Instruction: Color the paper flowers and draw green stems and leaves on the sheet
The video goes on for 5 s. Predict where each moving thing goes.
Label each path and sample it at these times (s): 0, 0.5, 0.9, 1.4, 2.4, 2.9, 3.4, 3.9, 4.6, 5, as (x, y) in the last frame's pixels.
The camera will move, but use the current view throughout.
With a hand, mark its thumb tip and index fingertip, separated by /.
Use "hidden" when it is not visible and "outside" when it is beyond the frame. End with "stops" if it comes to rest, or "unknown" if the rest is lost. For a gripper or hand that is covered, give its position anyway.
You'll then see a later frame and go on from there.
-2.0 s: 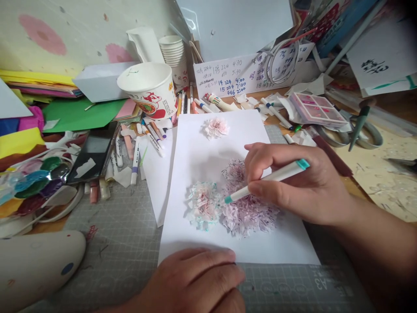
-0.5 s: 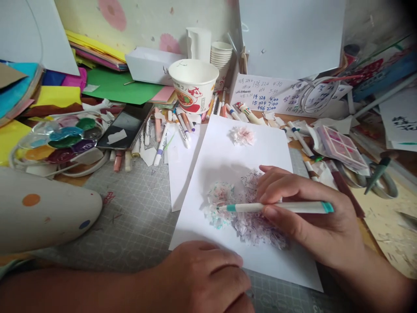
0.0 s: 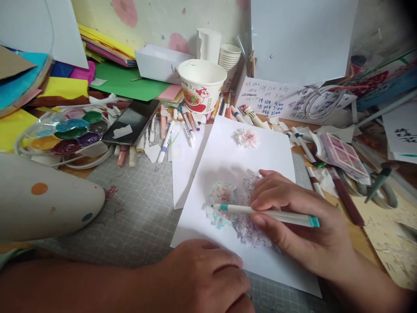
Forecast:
white marker with teal ends: (267, 215) (268, 204) (266, 206) (262, 216) (289, 231) (280, 235) (286, 230) (339, 193) (415, 162) hidden
white marker cap: hidden hidden hidden hidden hidden hidden hidden hidden (165, 251) outside
white sheet with paper flowers: (244, 196) (244, 196) (244, 196) (244, 196) (244, 196) (244, 196) (244, 196) (244, 196) (244, 196) (255, 204)
left hand: (246, 288)/(235, 307) (248, 288)/(235, 301) (249, 294)/(238, 305) (248, 292)/(237, 309) (240, 305)/outside outside outside outside (181, 258)/(186, 238) outside
right hand: (256, 217)/(263, 219) (254, 206)/(259, 208) (251, 206)/(254, 210) (250, 218)/(256, 222) (269, 225)/(274, 235) (265, 232)/(268, 243) (272, 228)/(281, 241) (324, 187)/(332, 196) (380, 165)/(373, 155) unknown

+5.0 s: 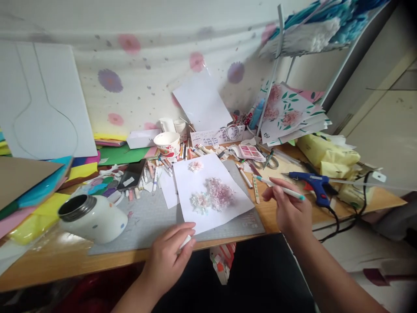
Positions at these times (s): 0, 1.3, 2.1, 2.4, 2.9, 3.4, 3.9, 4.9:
white marker with teal ends: (279, 188) (233, 212) (233, 220) (235, 218) (234, 219) (235, 216) stops
white marker cap: (185, 242) (197, 251) (197, 227) stops
left hand: (191, 238)/(196, 235) (199, 246)/(204, 241) (200, 224)/(204, 216) (200, 225)/(205, 214) (201, 225)/(206, 215) (201, 224)/(206, 216) stops
right hand: (273, 187)/(268, 180) (228, 214)/(225, 214) (224, 223)/(220, 223) (227, 219)/(223, 219) (226, 219)/(222, 221) (229, 218)/(224, 216) (228, 214)/(223, 213) (229, 218)/(224, 215)

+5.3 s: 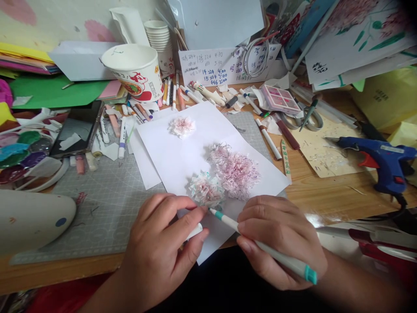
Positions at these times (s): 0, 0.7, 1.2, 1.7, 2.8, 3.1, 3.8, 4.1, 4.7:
white marker with teal ends: (263, 244) hidden hidden hidden hidden hidden (349, 172) (301, 147) (301, 147)
white marker cap: (195, 230) (189, 233) (186, 235) (182, 247) outside outside hidden hidden hidden
white sheet with paper flowers: (208, 166) (208, 166) (208, 166) (208, 166) (208, 166) (208, 166) (208, 166) (206, 172) (234, 148)
left hand: (197, 224)/(205, 213) (193, 224)/(202, 215) (192, 225)/(200, 219) (187, 237)/(198, 236) outside unknown
right hand: (246, 239)/(244, 247) (256, 236)/(253, 243) (252, 237)/(249, 243) (325, 220)/(328, 222) unknown

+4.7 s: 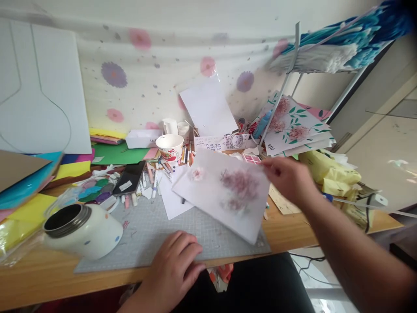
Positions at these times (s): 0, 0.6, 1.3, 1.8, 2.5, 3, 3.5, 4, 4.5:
white sheet with paper flowers: (225, 191) (274, 172) (220, 218) stops
left hand: (196, 260)/(201, 258) (194, 237)/(198, 228) (184, 198)/(181, 190) (183, 194)/(179, 187) unknown
right hand: (266, 170)/(259, 168) (284, 103)/(278, 109) (192, 169)/(189, 166) (224, 175)/(224, 172) (216, 168)/(217, 164) (226, 158)/(227, 156) (254, 173)/(254, 174) (238, 172)/(239, 169) (202, 171)/(201, 168)

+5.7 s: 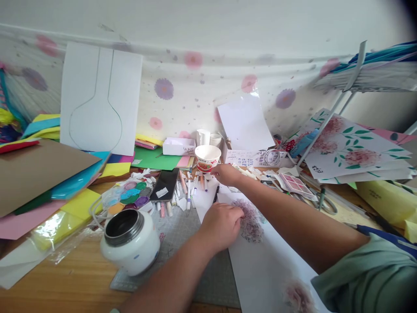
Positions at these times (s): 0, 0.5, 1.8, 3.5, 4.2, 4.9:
clear box of pink color pads: (295, 184) (295, 184) (295, 184) (324, 189) (336, 191) (336, 191)
left hand: (246, 225)/(244, 214) (244, 227)/(242, 216) (216, 198)/(214, 194) (218, 199)/(217, 201) (221, 198)/(219, 198) (220, 197)/(219, 197)
right hand: (210, 179)/(209, 175) (192, 195)/(180, 199) (311, 198)/(311, 192) (323, 195)/(326, 190) (283, 179)/(283, 175) (286, 178)/(284, 175)

